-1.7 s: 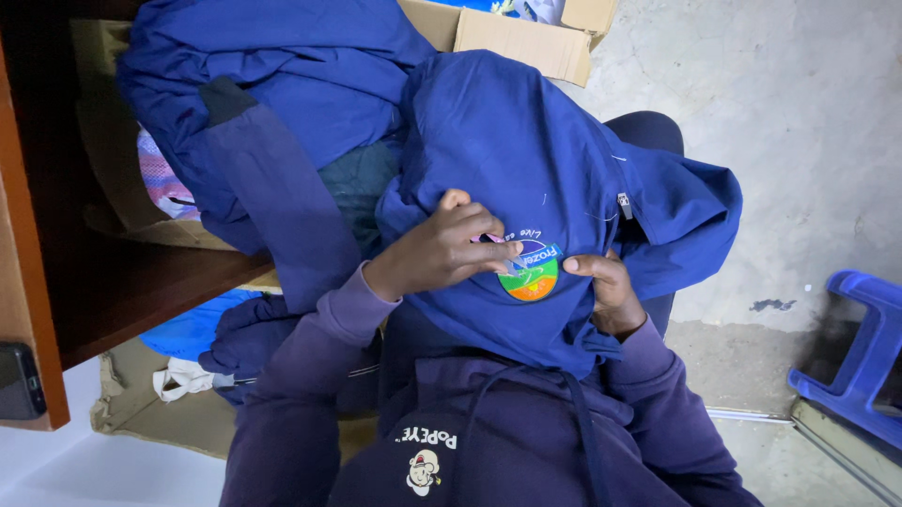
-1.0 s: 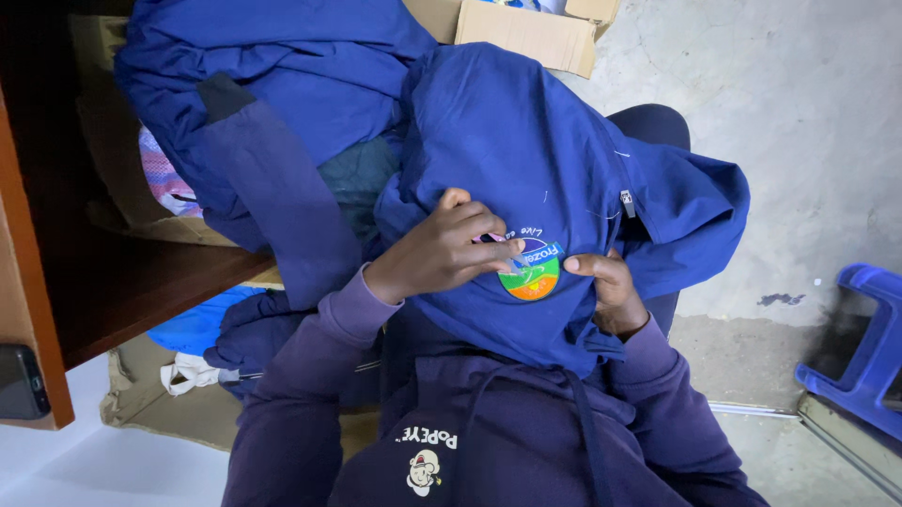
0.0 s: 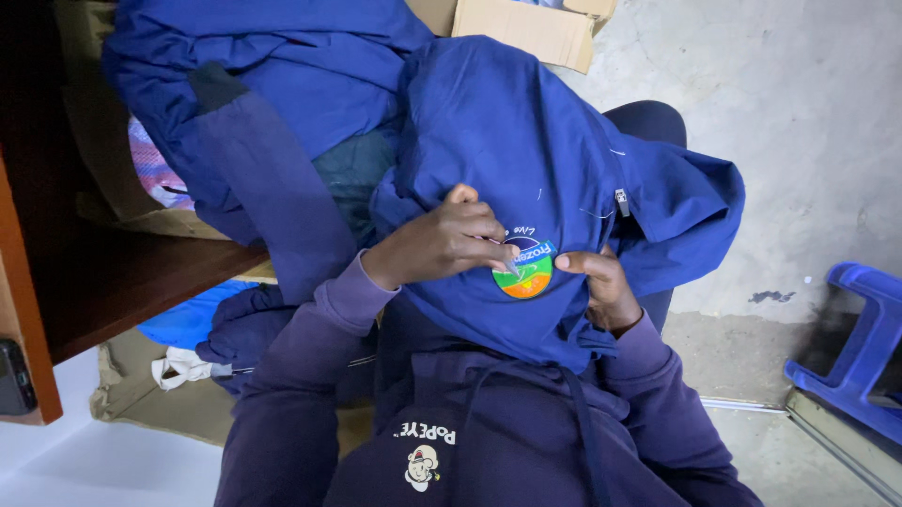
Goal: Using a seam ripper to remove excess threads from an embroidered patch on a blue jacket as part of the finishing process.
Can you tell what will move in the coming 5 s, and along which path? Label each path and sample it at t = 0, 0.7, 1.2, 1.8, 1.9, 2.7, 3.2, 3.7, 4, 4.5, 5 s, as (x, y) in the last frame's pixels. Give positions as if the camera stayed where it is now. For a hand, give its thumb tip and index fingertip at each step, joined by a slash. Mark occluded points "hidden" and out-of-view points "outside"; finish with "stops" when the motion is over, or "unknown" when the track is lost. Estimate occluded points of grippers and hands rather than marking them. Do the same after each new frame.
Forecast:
small thread snips (seam ripper): (503, 259) (508, 250) (492, 242) (465, 178) (464, 192) (456, 286) (469, 275) (493, 271) stops
left hand: (508, 278)/(506, 265) (511, 268)/(523, 253) (511, 249)/(515, 232) (452, 185)/(485, 176) (392, 169)/(363, 116) (459, 295)/(507, 278) (514, 292)/(499, 252) (497, 290)/(510, 264) stops
right hand: (557, 268)/(548, 232) (547, 271)/(549, 233) (551, 272)/(553, 235) (593, 248)/(576, 228) (596, 252)/(580, 227) (604, 251)/(584, 223) (600, 253)/(586, 225) (597, 246)/(575, 222) stops

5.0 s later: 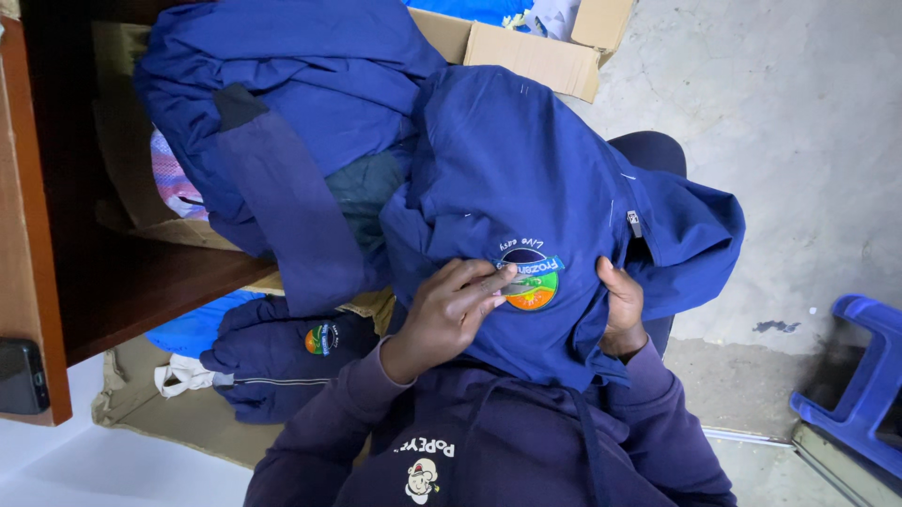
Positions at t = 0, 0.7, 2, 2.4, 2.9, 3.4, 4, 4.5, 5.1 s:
small thread snips (seam ripper): (502, 289) (500, 288) (500, 282) (504, 284) (499, 260) (501, 274) (496, 290) (497, 275) (522, 302)
left hand: (503, 302)/(517, 278) (501, 307)/(511, 282) (502, 295)/(512, 276) (509, 295)/(520, 274) (492, 268)/(507, 270) (509, 287)/(509, 267) (501, 302)/(506, 282) (508, 291)/(510, 262) (519, 280)/(530, 273)

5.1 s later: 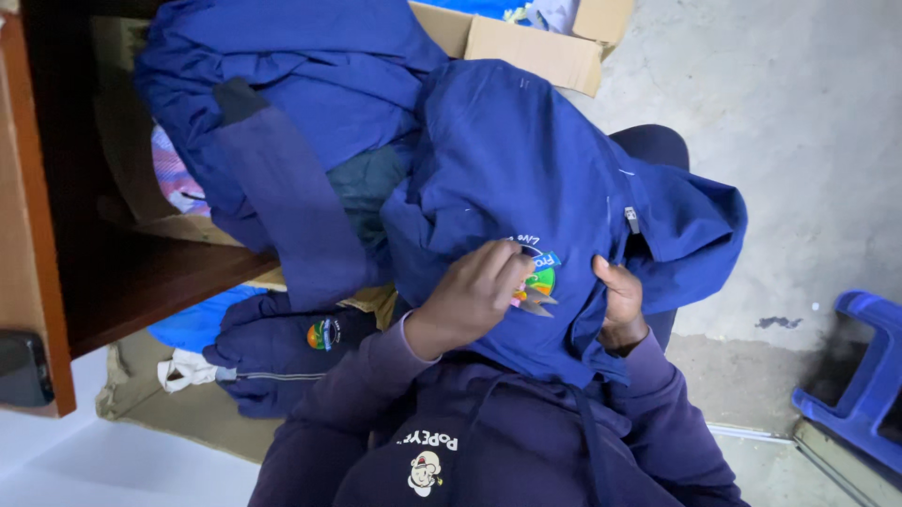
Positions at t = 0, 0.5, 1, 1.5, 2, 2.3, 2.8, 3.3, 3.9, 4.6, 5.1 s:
small thread snips (seam ripper): (524, 297) (503, 284) (480, 261) (501, 286) (500, 287) (497, 287) (499, 285) (483, 270) (500, 289) (499, 375) (509, 306)
left hand: (521, 276)/(532, 269) (519, 294)/(526, 282) (512, 261)/(507, 259) (508, 305)/(514, 272) (509, 301)/(517, 270) (504, 302)/(517, 277) (506, 302)/(516, 275) (511, 297)/(507, 248) (515, 293)/(520, 294) (509, 378)/(517, 377) (509, 324)/(524, 299)
right hand: (594, 274)/(571, 251) (599, 266)/(580, 243) (600, 265)/(578, 246) (605, 265)/(569, 246) (606, 270)/(568, 253) (604, 272)/(566, 253) (603, 269)/(562, 251) (603, 267)/(568, 248) (597, 268)/(568, 253) (557, 315)/(558, 273) (554, 301)/(555, 269)

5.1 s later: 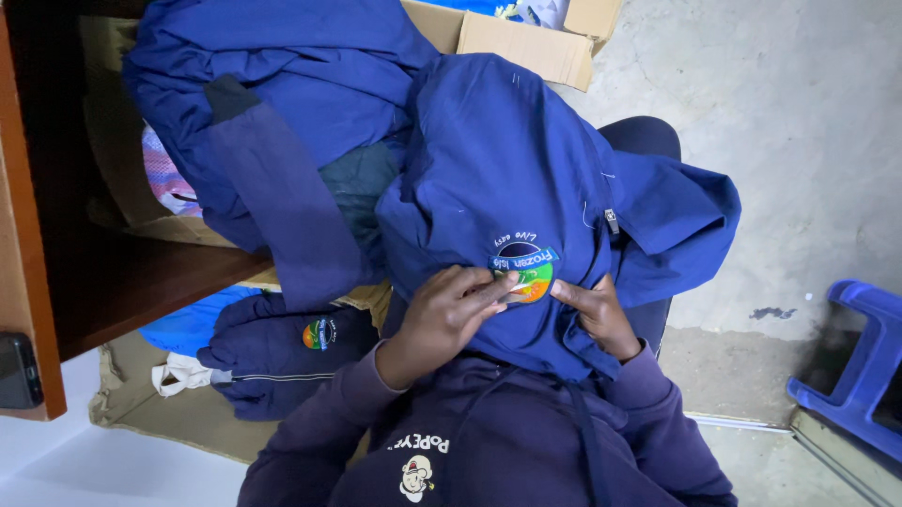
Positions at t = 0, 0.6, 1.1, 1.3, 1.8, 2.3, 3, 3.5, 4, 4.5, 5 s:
left hand: (505, 313)/(519, 287) (518, 305)/(527, 287) (514, 309)/(521, 287) (507, 315)/(516, 296) (509, 316)/(518, 300) (511, 310)/(524, 299) (518, 297)/(527, 284) (513, 297)/(523, 284) (521, 326)/(523, 304) stops

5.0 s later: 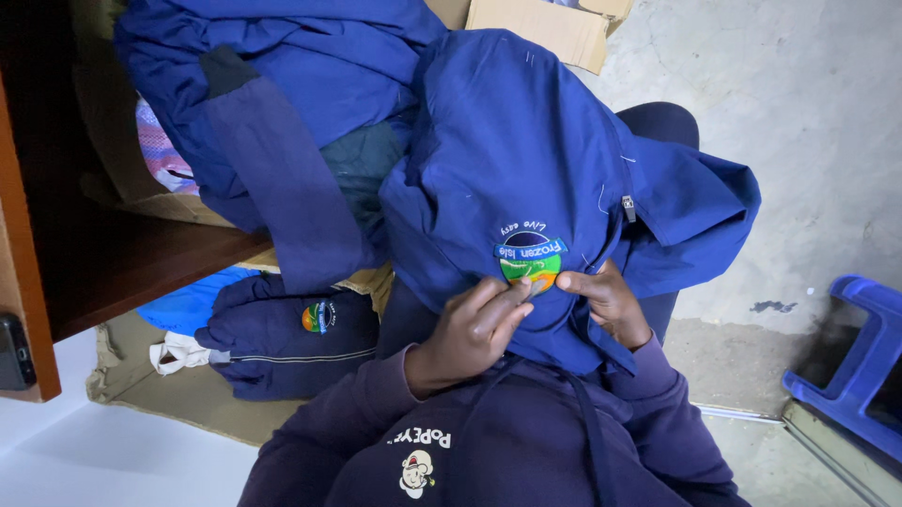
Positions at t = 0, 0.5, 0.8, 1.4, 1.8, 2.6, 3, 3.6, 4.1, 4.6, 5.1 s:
left hand: (534, 314)/(537, 297) (525, 309)/(522, 292) (527, 308)/(527, 291) (522, 304)/(524, 284) (522, 313)/(522, 290) (529, 314)/(526, 290) (530, 313)/(529, 304) (525, 307)/(525, 291) (522, 317)/(523, 295) (523, 316)/(525, 296) (530, 324)/(535, 315)
right hand: (554, 284)/(550, 247) (556, 280)/(553, 245) (556, 280)/(553, 248) (555, 278)/(554, 242) (560, 277)/(561, 241) (559, 277)/(560, 238) (566, 272)/(564, 236) (563, 276)/(563, 243) (560, 279)/(561, 240) (564, 277)/(565, 239) (564, 270)/(561, 232)

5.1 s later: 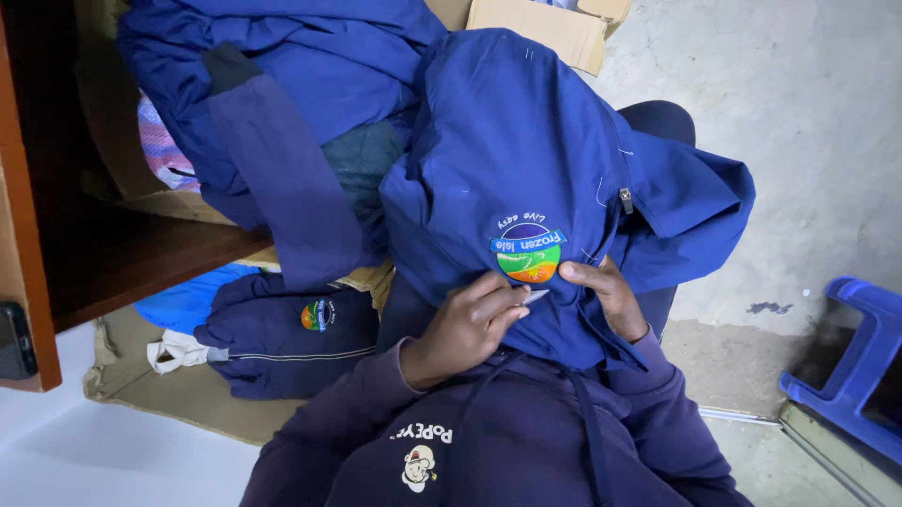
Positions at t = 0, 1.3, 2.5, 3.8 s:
small thread snips (seam ripper): (521, 299) (508, 294) stops
left hand: (529, 315)/(533, 306) (516, 309)/(519, 294) (517, 307)/(517, 288) (512, 308)/(515, 296)

